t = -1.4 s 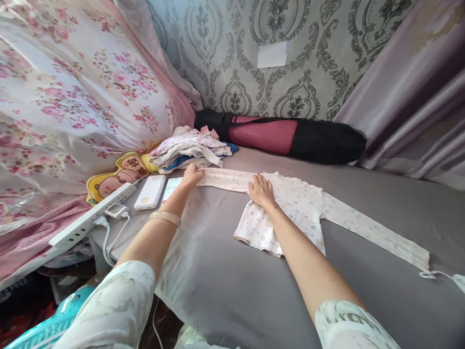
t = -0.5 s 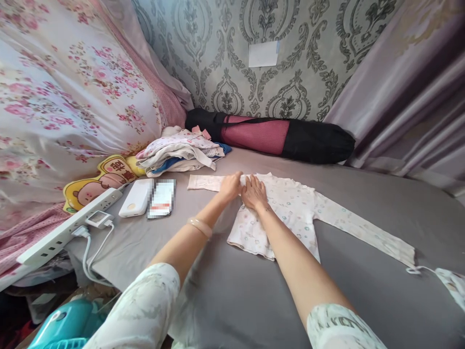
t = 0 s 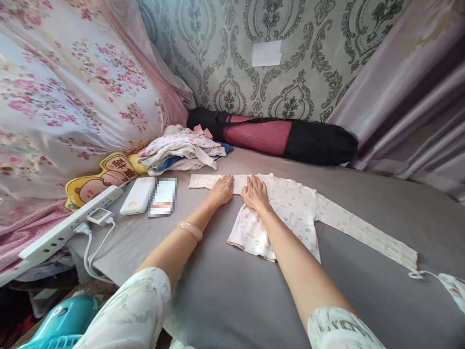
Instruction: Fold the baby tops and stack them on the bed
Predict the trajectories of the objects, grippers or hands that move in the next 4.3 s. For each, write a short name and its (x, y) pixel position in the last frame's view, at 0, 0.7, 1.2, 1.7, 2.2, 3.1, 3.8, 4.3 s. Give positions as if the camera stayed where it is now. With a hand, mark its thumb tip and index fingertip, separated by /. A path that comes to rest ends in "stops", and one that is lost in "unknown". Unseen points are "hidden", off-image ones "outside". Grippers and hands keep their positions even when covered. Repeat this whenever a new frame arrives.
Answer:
left hand: (232, 185)/(233, 177) (210, 179)/(210, 174) (218, 184)/(217, 178) (218, 184)/(218, 178) (218, 185)/(218, 178) (234, 214)/(228, 216) (237, 223)/(234, 219) (248, 208)/(238, 208)
right hand: (246, 186)/(249, 177) (246, 185)/(249, 177) (262, 182)/(268, 175) (273, 184)/(278, 176) (287, 189)/(292, 181) (313, 255)/(321, 266) (323, 260)/(328, 262) (321, 235)/(327, 249)

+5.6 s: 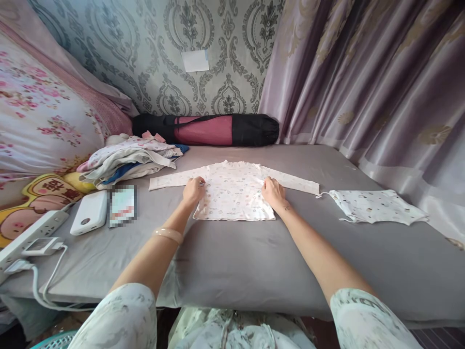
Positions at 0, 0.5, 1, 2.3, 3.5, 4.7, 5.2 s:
left hand: (199, 187)/(203, 182) (230, 190)/(229, 181) (223, 187)/(217, 179) (234, 200)/(233, 198) (252, 191)/(250, 186) (270, 181)/(264, 167) (269, 179)/(263, 164)
right hand: (267, 185)/(265, 183) (233, 192)/(234, 183) (248, 186)/(254, 178) (277, 196)/(270, 199) (295, 152)/(293, 154) (307, 143)/(303, 147) (281, 142)/(280, 144)

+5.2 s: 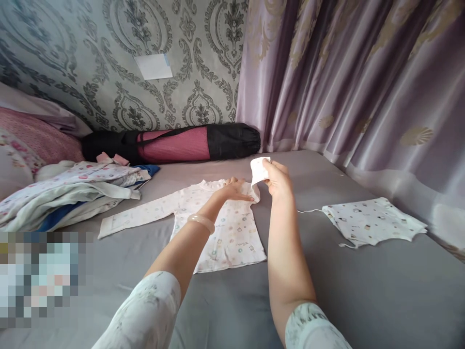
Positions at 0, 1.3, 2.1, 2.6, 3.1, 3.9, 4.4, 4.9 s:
left hand: (254, 201)/(246, 181) (200, 194)/(195, 184) (191, 196)/(197, 189) (191, 202)/(197, 196) (190, 203)/(195, 197) (224, 196)/(222, 188) (206, 197)/(201, 189) (205, 198)/(198, 190)
right hand: (261, 159)/(260, 161) (222, 174)/(218, 175) (231, 192)/(233, 183) (228, 192)/(234, 183) (228, 192)/(233, 183) (231, 193)/(234, 183) (231, 192)/(234, 183) (231, 192)/(241, 182)

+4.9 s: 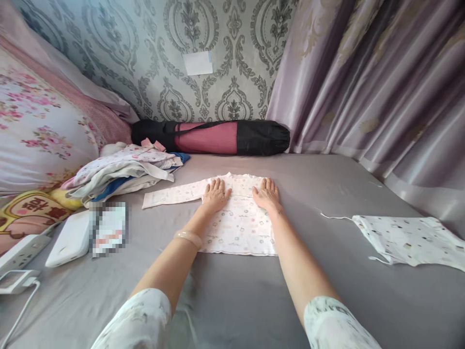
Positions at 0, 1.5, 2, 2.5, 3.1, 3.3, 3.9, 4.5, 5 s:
right hand: (255, 187)/(265, 180) (222, 197)/(221, 187) (228, 180)/(220, 182) (244, 170)/(239, 177) (252, 178)/(250, 176) (256, 181)/(254, 179) (264, 185)/(262, 184) (234, 194)/(230, 183) (240, 190)/(244, 181)

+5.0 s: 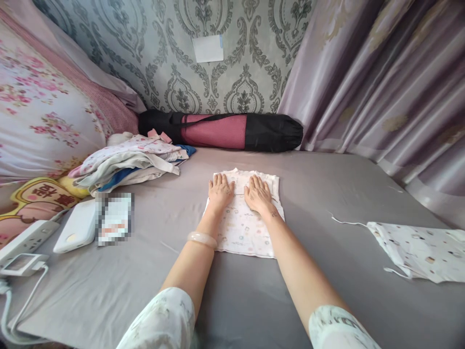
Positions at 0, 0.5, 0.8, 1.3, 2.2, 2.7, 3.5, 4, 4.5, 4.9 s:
white patterned long-sleeve baby top: (243, 211) (244, 210) (244, 209) (246, 210) (245, 211) (244, 208) (245, 211) (244, 214) (244, 208) (245, 198)
left hand: (233, 182)/(225, 175) (232, 182)/(223, 175) (231, 182)/(223, 174) (236, 181)/(228, 173) (236, 182)/(231, 174) (231, 185)/(226, 176) (208, 224)/(204, 215) (208, 248)/(211, 237) (202, 228)/(210, 222) (211, 192)/(206, 200)
right hand: (247, 187)/(251, 178) (261, 185)/(270, 178) (261, 185)/(272, 179) (259, 183)/(266, 176) (256, 182)/(260, 173) (260, 184)/(262, 175) (284, 229)/(283, 219) (286, 263)/(277, 247) (287, 237)/(281, 232) (281, 200)/(278, 201)

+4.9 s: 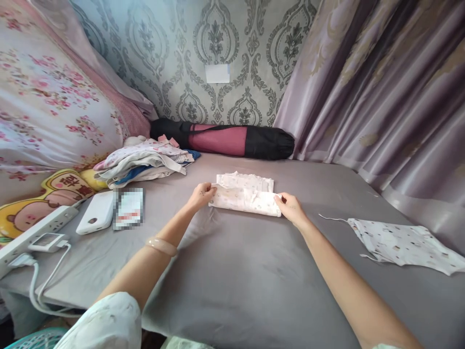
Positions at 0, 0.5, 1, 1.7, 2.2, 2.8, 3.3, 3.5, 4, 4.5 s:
left hand: (215, 189)/(211, 195) (219, 176)/(221, 180) (222, 172)/(221, 173) (220, 174)/(217, 177) (223, 176)/(220, 175) (240, 183)/(239, 178) (238, 183)/(231, 176) (236, 182)/(229, 176) (228, 182)/(221, 176) (230, 179)/(225, 172)
right hand: (275, 198)/(273, 199) (275, 184)/(274, 187) (271, 177)/(274, 180) (272, 179)/(276, 182) (275, 179)/(276, 179) (243, 186)/(240, 178) (249, 185)/(254, 177) (256, 185)/(260, 178) (262, 185)/(267, 179) (260, 182)/(264, 176)

